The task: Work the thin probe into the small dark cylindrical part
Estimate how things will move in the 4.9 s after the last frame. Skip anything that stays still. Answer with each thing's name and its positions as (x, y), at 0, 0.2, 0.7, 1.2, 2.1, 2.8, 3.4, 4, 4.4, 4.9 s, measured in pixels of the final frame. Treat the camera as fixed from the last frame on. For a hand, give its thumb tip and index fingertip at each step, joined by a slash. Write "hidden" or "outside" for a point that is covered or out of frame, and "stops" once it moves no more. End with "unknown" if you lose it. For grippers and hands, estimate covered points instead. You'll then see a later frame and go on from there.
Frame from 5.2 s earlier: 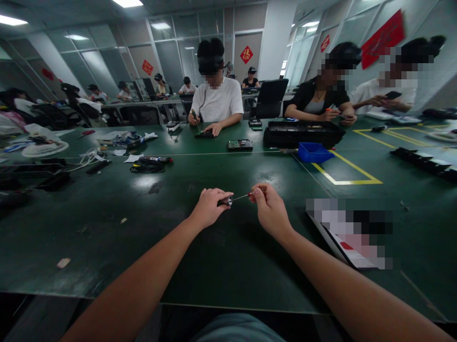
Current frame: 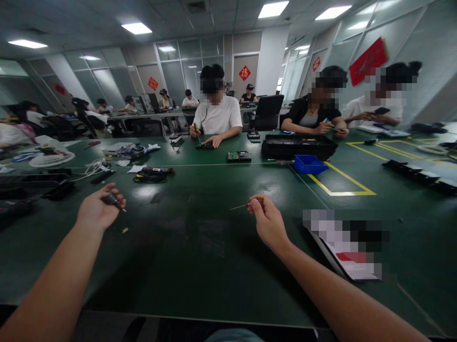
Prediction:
small dark cylindrical part: (111, 200) (146, 193) (216, 203) (222, 210) (223, 210) (221, 210) (222, 210) (222, 206) (223, 208) (223, 210)
left hand: (113, 193)/(113, 185) (147, 186)/(149, 178) (217, 204)/(225, 195) (227, 216)/(231, 208) (228, 217)/(231, 204) (226, 216)/(229, 203) (226, 217)/(229, 205) (226, 213)/(229, 201) (227, 215)/(230, 202) (227, 217)/(231, 204)
right hand: (253, 199)/(248, 202) (254, 199)/(249, 201) (254, 199)/(250, 200) (250, 199)/(250, 206) (247, 201)/(249, 210) (245, 206)/(241, 211) (250, 202)/(245, 203) (257, 194)/(253, 202) (255, 196)/(250, 199) (246, 201)/(250, 212)

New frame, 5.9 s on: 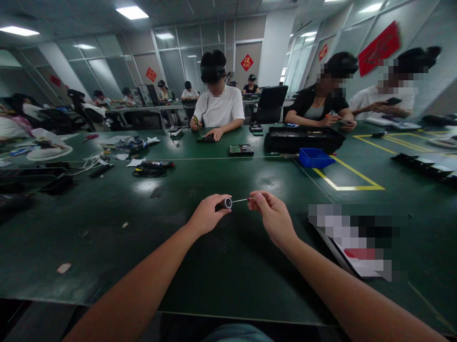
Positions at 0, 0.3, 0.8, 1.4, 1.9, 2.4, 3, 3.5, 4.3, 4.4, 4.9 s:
small dark cylindrical part: (225, 203) (226, 200) (225, 203) (224, 204) (224, 204) (225, 204) (225, 204) (223, 205) (222, 204) (221, 202) (212, 194)
left hand: (229, 210)/(233, 197) (230, 206)/(234, 194) (229, 209)/(233, 197) (228, 209)/(231, 197) (227, 209)/(232, 198) (230, 211)/(233, 199) (229, 211)/(232, 198) (228, 211)/(232, 199) (227, 210)/(229, 200) (226, 208)/(227, 198) (223, 190)/(222, 195)

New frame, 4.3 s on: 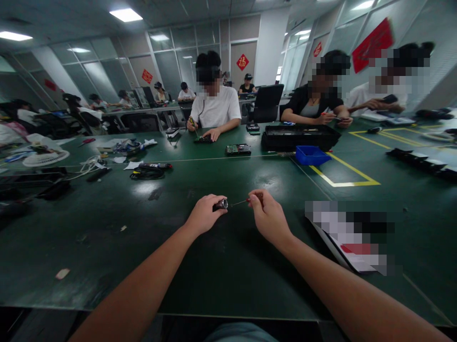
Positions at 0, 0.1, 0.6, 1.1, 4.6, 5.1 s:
small dark cylindrical part: (221, 204) (219, 202) (209, 195) (222, 206) hidden hidden
left hand: (225, 211)/(227, 200) (224, 208)/(225, 198) (220, 190)/(219, 195) (231, 209)/(231, 206) unknown

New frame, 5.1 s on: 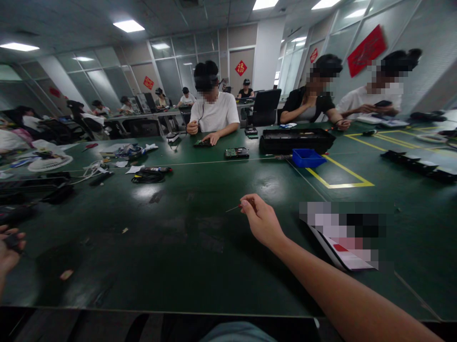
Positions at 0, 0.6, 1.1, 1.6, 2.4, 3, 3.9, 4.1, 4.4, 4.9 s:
thin metal probe with red handle: (238, 206) (238, 206) (240, 204) (242, 204) (241, 200) (245, 199) (244, 201) stops
small dark cylindrical part: hidden (94, 200) (198, 193) (224, 207) stops
right hand: (243, 201)/(240, 204) (243, 201)/(240, 203) (245, 200)/(242, 202) (247, 198)/(243, 203) (250, 197)/(245, 197) (253, 193)/(249, 194) (247, 194)/(255, 209) (245, 197)/(256, 211) (243, 201)/(247, 203) (248, 196)/(241, 201)

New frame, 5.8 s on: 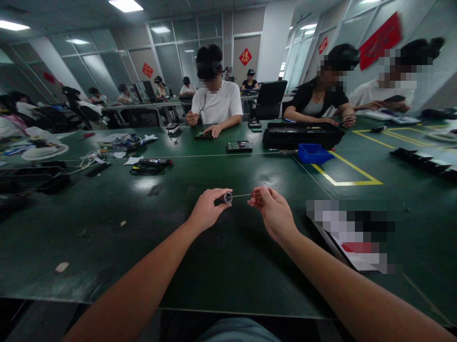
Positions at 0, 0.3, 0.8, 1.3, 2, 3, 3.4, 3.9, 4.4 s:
small dark cylindrical part: (225, 199) (224, 199) (224, 200) (225, 204) (224, 205) (220, 194) (224, 201) (219, 202) (215, 204)
small metal insert: hidden (229, 199) (228, 200) (230, 204) (229, 205) (237, 207) (237, 207) (234, 209) (223, 205)
left hand: (229, 203)/(233, 191) (229, 204)/(232, 192) (228, 206)/(232, 193) (229, 209)/(232, 197) (229, 211)/(233, 199) (225, 198)/(225, 186) (234, 202)/(231, 200) (233, 211)/(235, 209) (225, 205)/(225, 207)
right hand: (261, 186)/(255, 191) (265, 184)/(259, 189) (256, 189)/(252, 194) (252, 194)/(249, 198) (249, 194)/(247, 198) (253, 192)/(251, 197) stops

